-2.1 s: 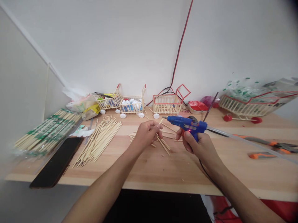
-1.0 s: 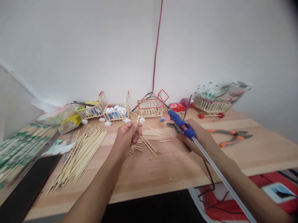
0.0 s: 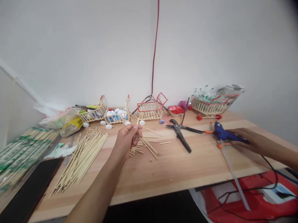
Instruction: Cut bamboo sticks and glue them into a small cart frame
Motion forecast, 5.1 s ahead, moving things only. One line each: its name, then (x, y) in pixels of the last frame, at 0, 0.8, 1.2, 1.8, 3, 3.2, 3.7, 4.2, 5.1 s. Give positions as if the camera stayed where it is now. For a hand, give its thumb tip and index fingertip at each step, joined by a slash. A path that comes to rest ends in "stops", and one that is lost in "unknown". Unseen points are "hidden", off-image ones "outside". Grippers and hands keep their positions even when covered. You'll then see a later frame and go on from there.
blue hot glue gun: (224, 134) (217, 134) stops
longer cut bamboo stick: (136, 131) (123, 134) (125, 136) (129, 137) stops
short cut bamboo stick: (166, 142) (164, 145) (142, 127) (139, 129) stops
left hand: (141, 125)/(141, 128) (127, 129)/(130, 132) (130, 131)/(133, 134) (133, 133)/(136, 137) (135, 134)/(136, 137) stops
right hand: (225, 124)/(225, 126) (169, 144)/(168, 146) (141, 126)/(142, 128) (142, 130)/(143, 134) (141, 129)/(143, 134) (141, 129)/(144, 134) (142, 129)/(144, 135) (142, 129)/(144, 136) (141, 129)/(145, 137)

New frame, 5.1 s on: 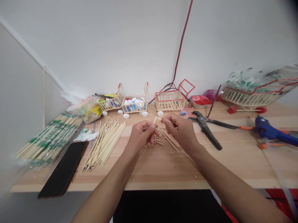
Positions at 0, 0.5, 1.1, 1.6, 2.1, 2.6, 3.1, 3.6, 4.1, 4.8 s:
right hand: (164, 119)/(167, 128) (162, 121)/(164, 128) (165, 119)/(166, 127) (164, 119)/(166, 128) (164, 120)/(167, 129) (164, 120)/(166, 129) (162, 121)/(162, 121) (163, 122)/(162, 124) (164, 121)/(163, 126) (164, 121)/(164, 127)

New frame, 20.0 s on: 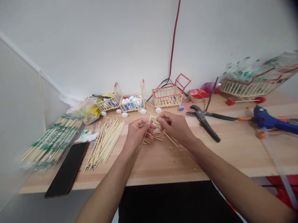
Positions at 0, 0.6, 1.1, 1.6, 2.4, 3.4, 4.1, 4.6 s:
short cut bamboo stick: (157, 118) (154, 114) (153, 113) (157, 116) (158, 118) stops
left hand: (155, 121)/(153, 124) (150, 119)/(149, 120) (150, 118)/(149, 119) (153, 120)/(152, 122) (156, 121)/(155, 123) stops

